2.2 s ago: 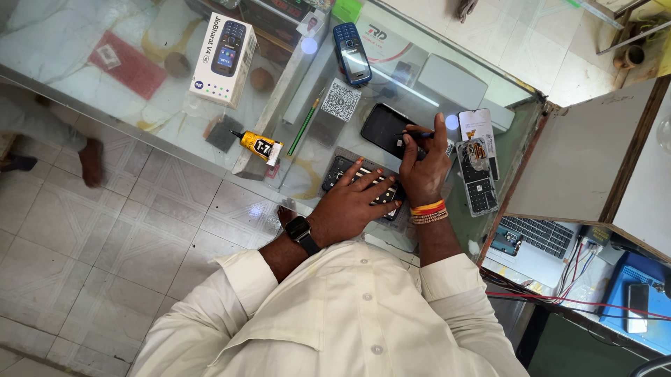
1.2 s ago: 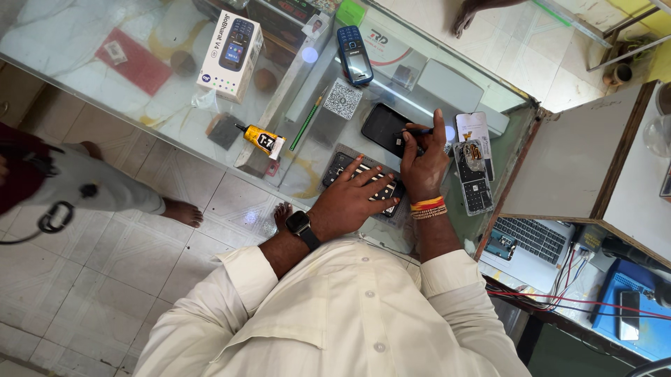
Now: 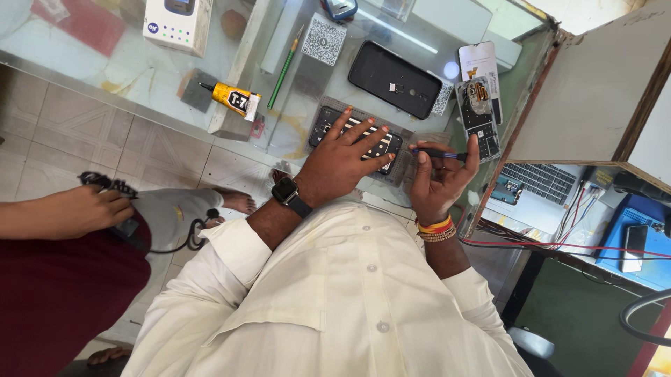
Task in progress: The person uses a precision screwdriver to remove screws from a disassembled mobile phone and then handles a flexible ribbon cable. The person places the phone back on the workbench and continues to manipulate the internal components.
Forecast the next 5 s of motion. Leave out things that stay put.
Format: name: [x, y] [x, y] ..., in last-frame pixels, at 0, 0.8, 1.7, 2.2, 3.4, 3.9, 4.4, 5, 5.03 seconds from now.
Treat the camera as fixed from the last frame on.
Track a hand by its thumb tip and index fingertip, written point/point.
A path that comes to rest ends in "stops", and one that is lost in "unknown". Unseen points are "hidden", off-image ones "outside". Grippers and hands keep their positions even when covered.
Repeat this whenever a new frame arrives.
blue and black precision screwdriver: [438, 154] [434, 154] [434, 154] [434, 155] [414, 148] [409, 147] [415, 145] stops
right hand: [423, 154]/[474, 136] [420, 154]/[467, 135] [419, 153]/[465, 137] [418, 154]/[461, 138] [410, 146]/[420, 124] [412, 147]/[422, 122] [410, 147]/[427, 120] [407, 144]/[423, 116] [408, 144]/[422, 117]

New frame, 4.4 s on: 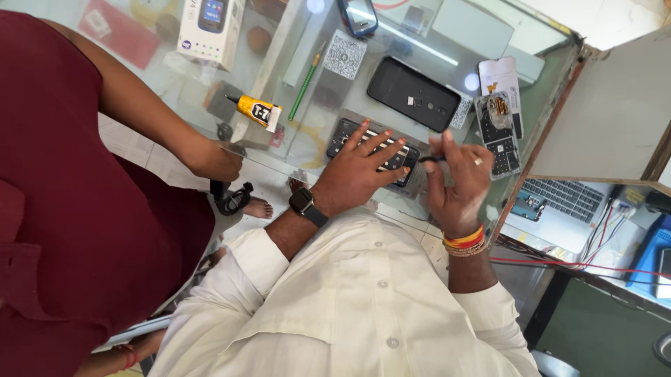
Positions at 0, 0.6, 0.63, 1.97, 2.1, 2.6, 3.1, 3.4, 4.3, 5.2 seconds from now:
blue and black precision screwdriver: [432, 159] [428, 156] [428, 156] [430, 164] [443, 167] [454, 178] [462, 133] [459, 99] [449, 88] [445, 97]
left hand: [387, 178]/[404, 173] [384, 178]/[403, 171] [384, 178]/[403, 171] [391, 182]/[401, 155] [391, 182]/[401, 157] [391, 182]/[399, 158] [386, 183]/[391, 163] [384, 184]/[389, 165] [357, 160]/[351, 140] [328, 165]/[327, 143]
right hand: [427, 160]/[445, 134] [425, 158]/[441, 131] [425, 158]/[440, 131] [420, 161]/[448, 143] [424, 165]/[464, 148] [438, 175]/[487, 160] [448, 132]/[499, 112] [444, 99]/[497, 69] [435, 87]/[483, 55] [430, 97]/[483, 66]

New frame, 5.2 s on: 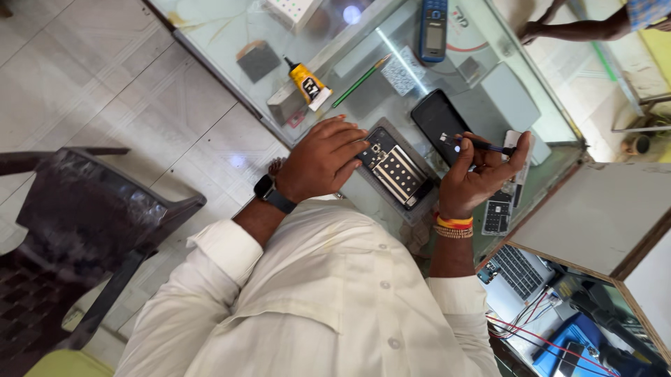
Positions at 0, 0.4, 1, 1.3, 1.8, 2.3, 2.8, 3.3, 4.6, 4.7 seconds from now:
blue and black precision screwdriver: [485, 146] [435, 153] [434, 148] [433, 147] [431, 147] [433, 150] [431, 149] [429, 149] [410, 142] [409, 144]
left hand: [358, 162]/[367, 142] [361, 165]/[381, 137] [369, 159]/[387, 125] [370, 159]/[388, 127] [371, 158]/[388, 132] [377, 156]/[399, 136] [376, 159]/[395, 132] [376, 158]/[395, 132] [360, 157]/[395, 125] [362, 157]/[395, 126]
right hand: [471, 141]/[530, 133] [419, 153]/[471, 135] [419, 148]/[469, 129] [417, 148]/[467, 129] [415, 148]/[463, 129] [418, 151]/[467, 133] [416, 149]/[463, 132] [414, 150]/[459, 133] [416, 139]/[434, 112] [416, 141]/[433, 114]

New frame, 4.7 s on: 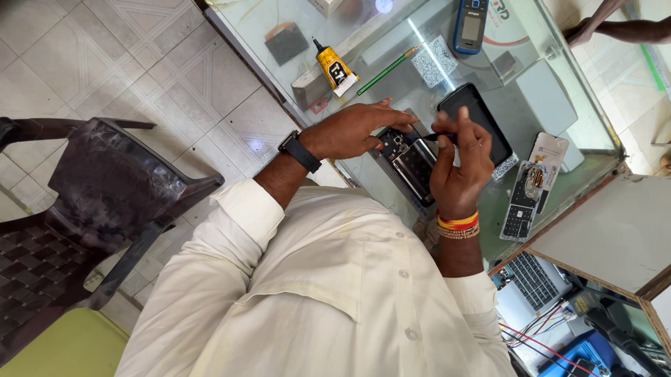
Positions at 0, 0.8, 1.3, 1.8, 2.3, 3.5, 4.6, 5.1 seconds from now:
blue and black precision screwdriver: [434, 137] [444, 137] [456, 141] [441, 152] [443, 151] [442, 152] [420, 151] [411, 152]
left hand: [384, 147]/[421, 117] [385, 161]/[402, 153] [383, 132]/[384, 107] [393, 126]/[395, 104] [397, 126]/[397, 105] [371, 123]/[373, 108] [375, 144]/[392, 110] [376, 147]/[393, 110]
right hand: [442, 135]/[462, 107] [439, 137]/[469, 111] [440, 140]/[493, 114] [420, 149]/[482, 135] [422, 147]/[483, 136] [421, 151]/[478, 128] [404, 151]/[445, 127] [400, 152]/[432, 129]

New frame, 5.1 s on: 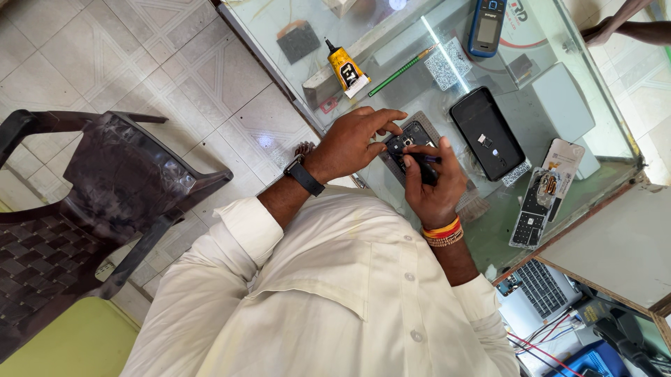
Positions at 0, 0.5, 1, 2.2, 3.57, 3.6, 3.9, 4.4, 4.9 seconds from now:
blue and black precision screwdriver: [421, 157] [415, 156] [412, 154] [405, 150] [529, 158] [528, 158] [528, 158] [491, 152] [442, 138]
left hand: [385, 150]/[404, 113] [387, 153]/[404, 113] [388, 152]/[406, 115] [399, 166]/[417, 120] [405, 168]/[419, 119] [405, 168]/[419, 120] [405, 167]/[420, 120] [390, 157]/[404, 108] [388, 156]/[402, 110]
right hand: [410, 156]/[443, 134] [417, 154]/[424, 134] [401, 159]/[425, 129] [406, 162]/[414, 144] [507, 151]/[572, 148] [507, 151]/[571, 147] [509, 150]/[572, 146] [471, 150]/[536, 143] [425, 141]/[472, 116]

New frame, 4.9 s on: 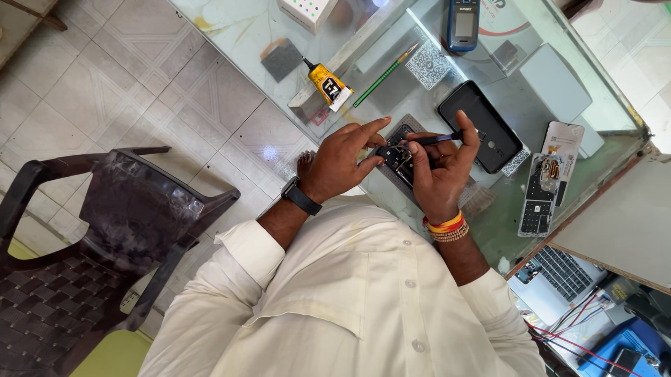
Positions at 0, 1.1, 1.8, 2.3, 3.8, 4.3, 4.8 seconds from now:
blue and black precision screwdriver: [432, 139] [429, 145] [410, 150] [412, 150] [396, 153] [391, 165] [403, 156]
left hand: [381, 164]/[388, 118] [383, 163]/[389, 118] [382, 163]/[388, 118] [382, 163]/[389, 118] [386, 163]/[391, 123] [400, 167]/[381, 105] [392, 172]/[383, 101]
right hand: [416, 144]/[458, 114] [411, 148]/[452, 119] [401, 149]/[428, 126] [403, 148]/[432, 125] [392, 153]/[402, 135] [396, 158]/[397, 138] [402, 149]/[419, 127]

